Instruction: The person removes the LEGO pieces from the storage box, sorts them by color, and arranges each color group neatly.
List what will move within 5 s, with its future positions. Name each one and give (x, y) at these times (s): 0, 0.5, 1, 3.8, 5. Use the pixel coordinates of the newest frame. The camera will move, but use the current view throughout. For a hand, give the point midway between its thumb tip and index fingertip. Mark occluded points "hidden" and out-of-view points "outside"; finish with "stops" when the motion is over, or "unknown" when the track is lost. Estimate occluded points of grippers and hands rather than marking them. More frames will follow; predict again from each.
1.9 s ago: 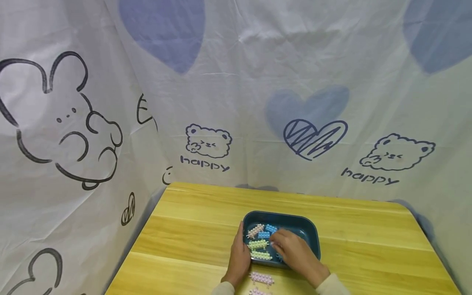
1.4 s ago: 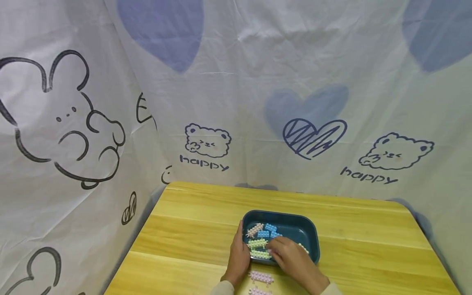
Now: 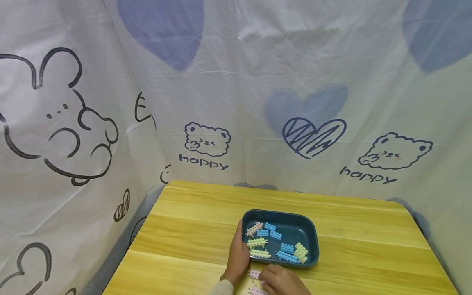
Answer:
right hand: (258, 276) (252, 293) outside unknown

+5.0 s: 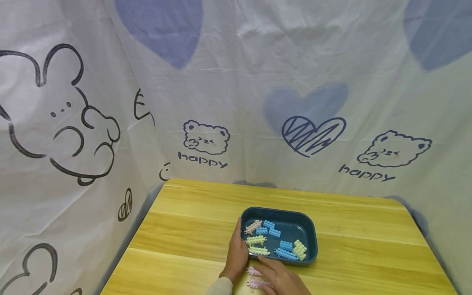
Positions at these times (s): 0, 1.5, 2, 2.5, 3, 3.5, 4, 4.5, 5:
right hand: (253, 267) (260, 248) (264, 245) (267, 240) (267, 241) (268, 238) (270, 234) (268, 231) (269, 230)

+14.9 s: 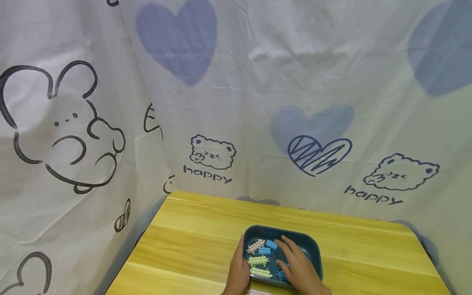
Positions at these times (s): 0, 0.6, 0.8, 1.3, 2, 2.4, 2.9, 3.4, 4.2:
short blue building block: (271, 244) (271, 244) (271, 244) (268, 245) (272, 247) (273, 248) (274, 248) (279, 249) (285, 261)
right hand: (271, 246) (266, 246) (264, 245) (265, 245) (269, 246) (269, 246) (270, 244) (274, 247) (280, 260)

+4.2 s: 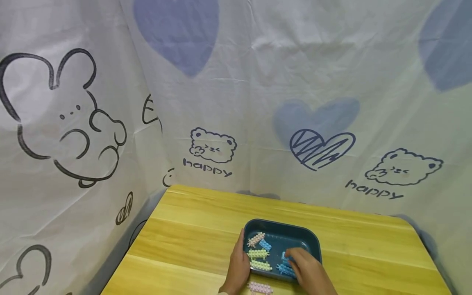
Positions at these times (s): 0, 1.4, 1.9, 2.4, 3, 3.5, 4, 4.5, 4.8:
short blue building block: (285, 256) (302, 291) hidden hidden hidden hidden hidden outside outside
right hand: (281, 254) (295, 286) unknown

